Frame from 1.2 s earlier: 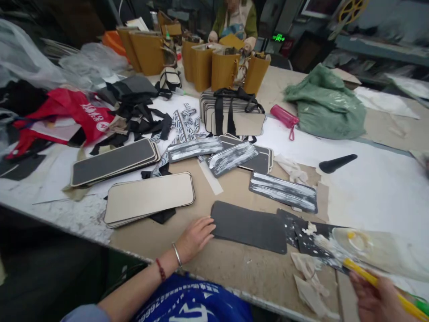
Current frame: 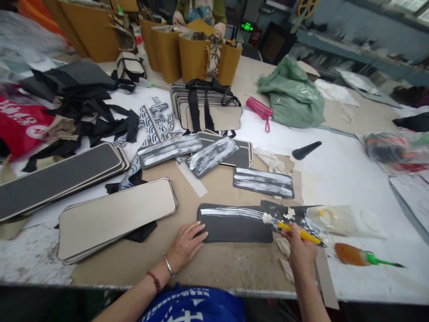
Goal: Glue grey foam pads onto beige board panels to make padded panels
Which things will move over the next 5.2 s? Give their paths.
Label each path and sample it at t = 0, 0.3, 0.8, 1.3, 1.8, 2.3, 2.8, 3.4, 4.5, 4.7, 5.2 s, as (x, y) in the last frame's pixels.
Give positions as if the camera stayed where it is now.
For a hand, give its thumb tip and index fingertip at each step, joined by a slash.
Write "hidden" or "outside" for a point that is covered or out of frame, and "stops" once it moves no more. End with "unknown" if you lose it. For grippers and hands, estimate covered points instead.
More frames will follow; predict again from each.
yellow-handled glue brush: (291, 229) (250, 239) (264, 242) (304, 249) (253, 244) (224, 221) (245, 229) (278, 239) (237, 241) stops
left hand: (200, 242)/(207, 235) (194, 230)/(200, 221) (201, 244)/(204, 230) (201, 240)/(205, 232) (199, 239)/(204, 233) (200, 240)/(202, 233) (199, 239)/(200, 237) (199, 239)/(201, 239) (193, 225)/(201, 213) (195, 220)/(201, 214) (200, 213)/(203, 202)
right hand: (293, 224)/(290, 226) (254, 236)/(251, 233) (266, 239)/(263, 239) (306, 243)/(301, 243) (253, 247)/(249, 242) (224, 220)/(224, 218) (247, 226)/(246, 225) (279, 236)/(276, 233) (242, 237)/(237, 235) stops

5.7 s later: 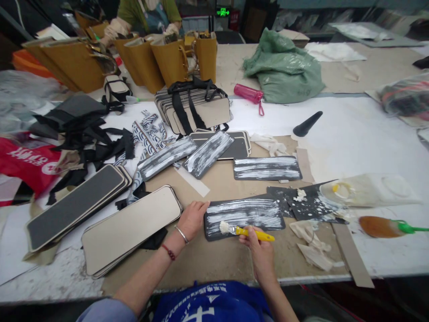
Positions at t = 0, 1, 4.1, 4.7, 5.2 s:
yellow-handled glue brush: (246, 233) (248, 233) (317, 227) (225, 213) (282, 211)
grey foam pad: (243, 218) (244, 218) (261, 139) stops
left hand: (201, 211)/(210, 204) (205, 206)/(214, 205) (225, 184)/(225, 181) (211, 240)/(217, 233) (208, 240)/(216, 234)
right hand: (249, 227)/(246, 228) (252, 227)/(246, 229) (325, 226)/(315, 226) (226, 208)/(226, 208) (283, 203)/(281, 207)

